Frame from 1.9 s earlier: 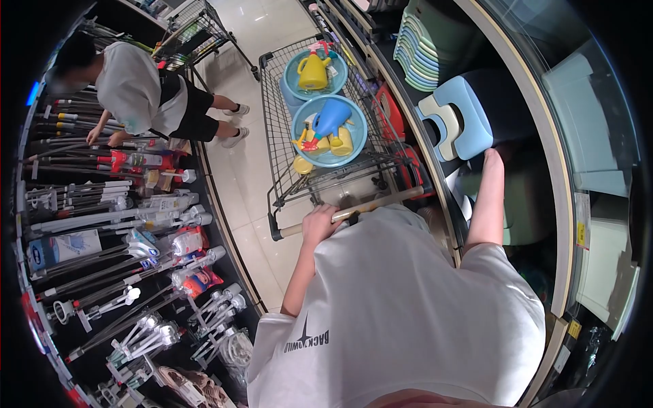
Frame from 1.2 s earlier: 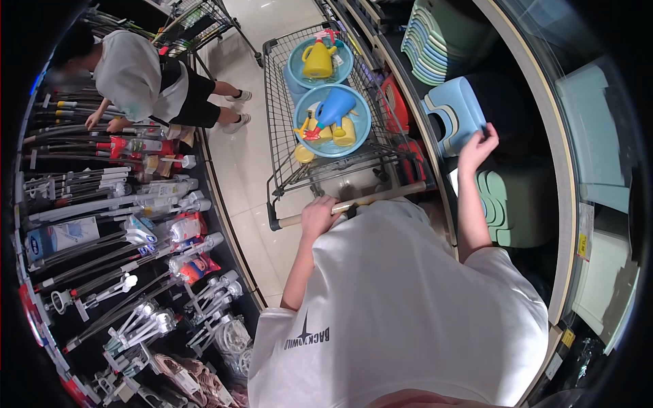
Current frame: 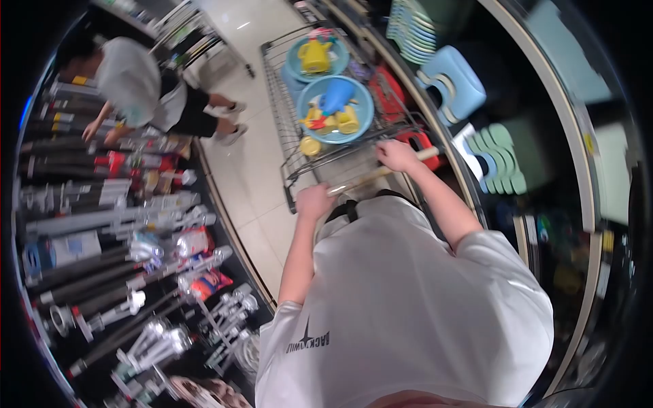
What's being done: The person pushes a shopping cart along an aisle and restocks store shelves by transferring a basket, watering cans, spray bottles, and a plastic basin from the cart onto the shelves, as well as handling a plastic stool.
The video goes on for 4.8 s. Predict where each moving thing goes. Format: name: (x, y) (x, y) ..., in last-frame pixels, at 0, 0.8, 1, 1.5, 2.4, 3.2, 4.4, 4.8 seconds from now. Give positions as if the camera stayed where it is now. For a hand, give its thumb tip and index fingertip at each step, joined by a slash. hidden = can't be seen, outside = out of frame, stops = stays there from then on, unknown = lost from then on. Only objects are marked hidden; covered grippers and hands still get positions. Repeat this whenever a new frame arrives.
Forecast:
wire shopping cart: (335, 114) (381, 169) (388, 186) (407, 228) (426, 305) (439, 350) (431, 328) (431, 323)
blue watering can with spray head: (337, 96) (337, 96) (337, 96) (337, 96) (337, 96) (337, 96) (420, 299) (438, 309)
left hand: (333, 197)/(326, 191) (362, 256)/(356, 250) (372, 271)/(366, 265) (391, 302)/(386, 298) (414, 350)/(409, 348) (426, 385)/(421, 385) (414, 316)/(409, 315) (417, 333)/(416, 326)
right hand: (380, 155)/(381, 153) (411, 218)/(412, 216) (420, 234)/(420, 231) (436, 267)/(436, 264) (450, 327)/(450, 324) (453, 368)/(454, 365) (447, 356)/(447, 353) (443, 353)/(443, 350)

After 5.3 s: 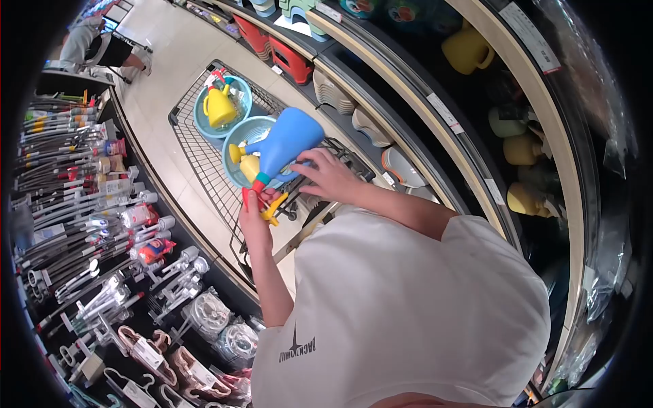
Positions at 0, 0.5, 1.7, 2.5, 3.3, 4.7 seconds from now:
wire shopping cart: (255, 163) (255, 163) (255, 163) (255, 163) (267, 164) (278, 149)
blue watering can with spray head: (288, 141) (322, 122) (450, 61) (433, 35) stops
pale yellow spray bottle: (282, 168) (282, 168) (282, 168) (282, 168) (282, 168) (281, 155)
left hand: (249, 191)/(266, 194) (276, 175)/(284, 169) (282, 202)/(284, 199) (287, 202)/(287, 199) (282, 165)/(261, 165) (284, 148)/(287, 155)
right hand: (304, 189)/(294, 168) (334, 159)/(337, 133) (446, 58)/(456, 56) (417, 45)/(441, 37) (365, 178)/(359, 171) (405, 181)/(402, 181)

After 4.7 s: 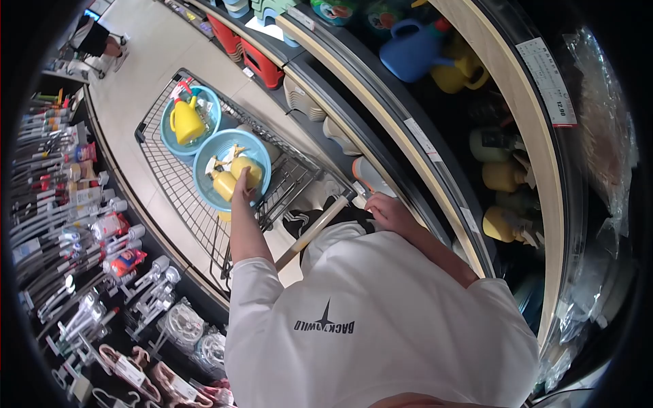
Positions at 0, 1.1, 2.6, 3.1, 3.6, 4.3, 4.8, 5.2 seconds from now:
wire shopping cart: (237, 178) (232, 244) (238, 205) (237, 200) (235, 198) (241, 211) (246, 216) (252, 219)
pale yellow spray bottle: (246, 170) (317, 300) (499, 201) (497, 197) (496, 184) stops
pale yellow spray bottle: (225, 184) (225, 184) (225, 184) (225, 184) (225, 184) (225, 184) (225, 184) (248, 215)
left hand: (248, 164)/(252, 170) (285, 272)/(309, 256) (302, 266)/(293, 267) (301, 266)/(291, 266) (299, 266)/(288, 268) (299, 288)/(290, 289) (248, 251)/(233, 244) (255, 217)/(244, 215)
right hand: (373, 209)/(369, 208) (324, 282)/(319, 239) (480, 193)/(480, 203) (476, 191)/(478, 200) (469, 214)/(487, 211) (333, 269)/(328, 255) (323, 276)/(329, 274) (327, 290)/(333, 288)

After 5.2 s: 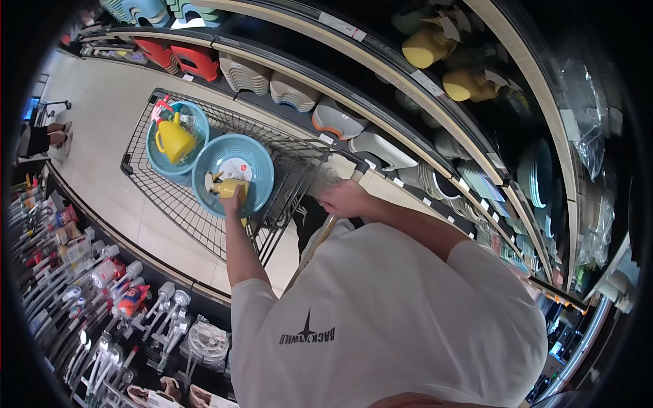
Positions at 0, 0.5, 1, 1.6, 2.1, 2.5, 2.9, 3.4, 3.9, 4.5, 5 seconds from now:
wire shopping cart: (235, 182) (241, 182) (239, 189) (239, 189) (239, 189) (239, 189) (239, 189) (239, 189) (239, 189) (249, 193) (260, 197)
pale yellow spray bottle: (232, 189) (246, 192) (330, 188) (442, 174) (493, 118) (486, 97) (475, 92) stops
left hand: (238, 183)/(227, 189) (243, 186)/(244, 188) (315, 205)/(308, 179) (411, 172)/(414, 162) (357, 171)/(354, 164) (339, 180)/(334, 176) (341, 180)/(338, 176) (345, 183)/(342, 176) (342, 195)/(339, 194) (350, 215)/(345, 221) (342, 264)/(338, 268)
right hand: (325, 203)/(330, 201) (334, 209)/(340, 207) (347, 181)/(332, 161) (445, 179)/(422, 137) (478, 127)/(501, 111) (476, 97)/(500, 89) (469, 96)/(488, 90) (479, 111)/(491, 104) (494, 117)/(493, 118) (396, 201)/(390, 197) (384, 226)/(380, 223)

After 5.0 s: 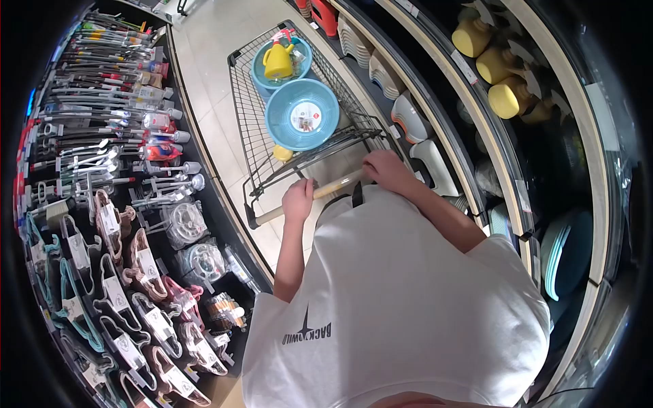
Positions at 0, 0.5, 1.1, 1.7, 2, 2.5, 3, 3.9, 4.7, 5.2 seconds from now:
wire shopping cart: (304, 124) (304, 133) (302, 123) (299, 108) (291, 104) (289, 95) (285, 90) (269, 77) (241, 64) (267, 68)
yellow watering can with spray head: (278, 61) (278, 61) (278, 61) (278, 61) (278, 61) (269, 55) (271, 59) (279, 64) (289, 58) (418, 7)
left hand: (312, 180)/(309, 187) (300, 204)/(299, 211) (301, 187)/(301, 193) (293, 163)/(295, 169) (270, 96)/(269, 100) (271, 54)/(254, 62) (275, 56)/(267, 65) (277, 71)/(274, 68) (284, 75)/(260, 52) (326, 89)/(323, 84)
right hand: (366, 169)/(366, 166) (362, 174)/(367, 177) (364, 155)/(369, 157) (353, 128)/(359, 132) (350, 129)/(362, 137) (346, 129)/(356, 135) (342, 125)/(350, 130) (318, 117)/(329, 122) (287, 56)/(291, 57) (424, 5)/(427, 7)

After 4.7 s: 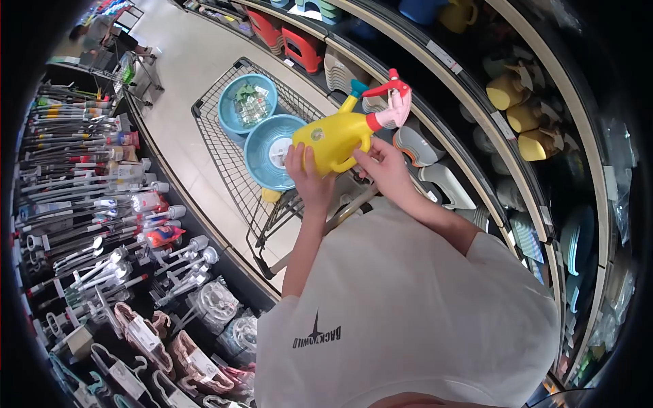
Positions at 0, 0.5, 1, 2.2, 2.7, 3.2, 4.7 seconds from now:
wire shopping cart: (278, 161) (296, 149) (304, 140) (302, 138) (295, 150) (295, 161) (296, 156)
yellow watering can with spray head: (333, 141) (463, 65) (466, 44) (454, 27) stops
blue plastic basin with green packet: (247, 103) (247, 103) (247, 103) (247, 103) (247, 103) (247, 103) (262, 120)
left hand: (333, 164)/(308, 147) (371, 163)/(362, 155) (372, 158)/(365, 154) (357, 163)/(355, 156) (332, 187)/(328, 179) (313, 206)/(307, 197) (273, 137)/(255, 143)
right hand: (353, 154)/(353, 152) (483, 71)/(481, 70) (481, 42)/(483, 41) (421, 87)/(419, 74) (378, 168)/(373, 144) (385, 168)/(375, 144) (412, 199)/(397, 174)

